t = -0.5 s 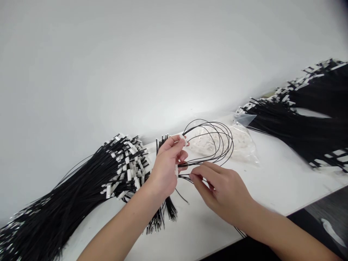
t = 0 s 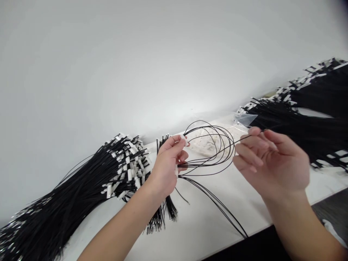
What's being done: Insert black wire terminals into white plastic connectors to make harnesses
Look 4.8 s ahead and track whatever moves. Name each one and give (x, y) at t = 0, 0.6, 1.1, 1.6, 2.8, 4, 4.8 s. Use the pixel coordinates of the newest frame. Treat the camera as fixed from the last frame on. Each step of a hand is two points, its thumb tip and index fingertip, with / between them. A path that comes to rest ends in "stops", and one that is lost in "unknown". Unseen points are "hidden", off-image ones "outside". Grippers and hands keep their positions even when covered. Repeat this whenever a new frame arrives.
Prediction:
black wire harness with white connectors: (207, 156) (205, 156) (208, 158) (208, 159) (208, 162) (209, 169) (193, 149)
left hand: (186, 139)/(186, 143) (185, 139)/(185, 142) (190, 144)/(189, 143) (190, 142)/(192, 143) (191, 143)/(192, 146) (198, 148)/(199, 149) (173, 131)/(173, 131)
right hand: (264, 134)/(258, 137) (331, 118)/(308, 111) (225, 154)/(222, 148) (219, 156)/(213, 154) (222, 159)/(218, 159) (218, 158)/(213, 158) (224, 149)/(230, 136)

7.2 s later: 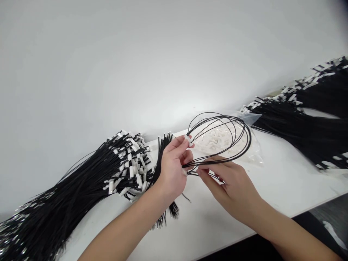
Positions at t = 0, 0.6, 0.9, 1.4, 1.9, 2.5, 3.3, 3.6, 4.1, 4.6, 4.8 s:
black wire harness with white connectors: (215, 151) (201, 149) (203, 150) (209, 154) (211, 156) (210, 156) (210, 156) (210, 157) (210, 159) (211, 168) (209, 164)
left hand: (190, 139)/(191, 139) (180, 134)/(181, 135) (182, 134)/(183, 135) (189, 138)/(189, 138) (191, 140)/(192, 139) (191, 140)/(192, 139) (190, 139)/(191, 138) (191, 140)/(192, 139) (195, 143)/(195, 139) (202, 148)/(202, 146) (197, 144)/(197, 145)
right hand: (204, 173)/(196, 171) (232, 176)/(223, 169) (306, 128)/(297, 128) (251, 149)/(250, 143) (230, 156)/(224, 153) (228, 157)/(223, 156) (229, 156)/(224, 153) (229, 155)/(225, 153) (224, 155)/(220, 150) (218, 160)/(213, 158) (218, 159)/(216, 157)

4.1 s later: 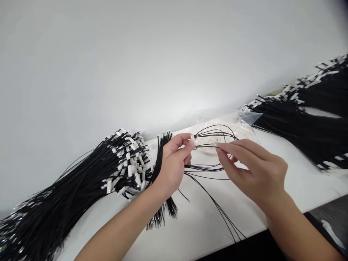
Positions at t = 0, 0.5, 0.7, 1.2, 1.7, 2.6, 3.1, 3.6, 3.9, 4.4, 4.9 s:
black wire harness with white connectors: (209, 159) (210, 168) (209, 164) (208, 153) (210, 154) (206, 154) (207, 154) (208, 156) (212, 163) stops
left hand: (194, 142)/(194, 139) (201, 148)/(202, 146) (197, 143)/(197, 144) (188, 138)/(188, 138) (191, 140)/(191, 141) (186, 137)/(187, 138) (187, 137)/(187, 138) (189, 138)/(189, 140) (195, 143)/(196, 147) (197, 144)/(198, 147) (198, 145)/(199, 146)
right hand: (224, 155)/(220, 150) (218, 160)/(212, 158) (218, 159)/(215, 157) (200, 179)/(201, 182) (199, 176)/(204, 180) (269, 138)/(262, 137) (240, 141)/(250, 143) (327, 133)/(314, 140) (236, 165)/(266, 165) (227, 160)/(253, 168) (226, 159)/(242, 167)

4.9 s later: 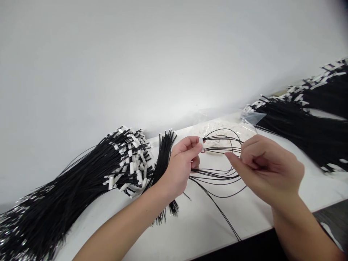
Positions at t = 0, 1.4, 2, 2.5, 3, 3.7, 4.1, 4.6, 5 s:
black wire harness with white connectors: (216, 165) (209, 152) (209, 151) (210, 155) (211, 159) (213, 163) (213, 164) (207, 146) (208, 147)
left hand: (202, 144)/(203, 145) (188, 135)/(190, 135) (189, 135)/(190, 135) (192, 137)/(192, 138) (198, 141)/(198, 140) (203, 144)/(204, 142) (203, 145)/(203, 143) (184, 132)/(183, 134) (185, 132)/(186, 133)

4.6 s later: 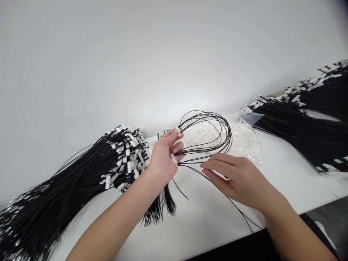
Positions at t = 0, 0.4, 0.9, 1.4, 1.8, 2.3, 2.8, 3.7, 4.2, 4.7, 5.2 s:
black wire harness with white connectors: (204, 145) (205, 146) (208, 148) (207, 150) (210, 154) (210, 155) (211, 156) (212, 159) (205, 147) (204, 146) (210, 153)
left hand: (181, 131)/(180, 133) (182, 131)/(183, 132) (184, 132)/(184, 132) (187, 134)/(186, 134) (191, 137)/(190, 136) (193, 138)/(193, 136) (196, 140)/(196, 136) (199, 142)/(198, 139) (182, 131)/(182, 131) (184, 133)/(184, 134) (197, 140)/(196, 136)
right hand: (211, 175)/(203, 170) (206, 186)/(198, 182) (262, 161)/(253, 174) (308, 119)/(290, 114) (228, 158)/(217, 150) (226, 155)/(215, 149) (223, 157)/(216, 149) (223, 155)/(220, 150) (206, 186)/(198, 185) (323, 126)/(280, 122) (224, 156)/(222, 154)

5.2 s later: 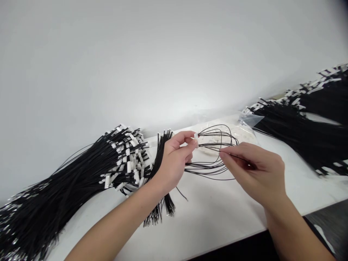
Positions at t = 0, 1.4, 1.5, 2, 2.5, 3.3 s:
black wire harness with white connectors: (211, 154) (215, 166) (223, 172) outside outside hidden
left hand: (197, 141)/(197, 137) (209, 144)/(208, 143) (219, 147)/(216, 144) (282, 195)/(263, 186) (281, 156)/(262, 162) (269, 120)/(284, 85)
right hand: (225, 158)/(222, 155) (220, 155)/(218, 148) (225, 155)/(227, 136) unknown

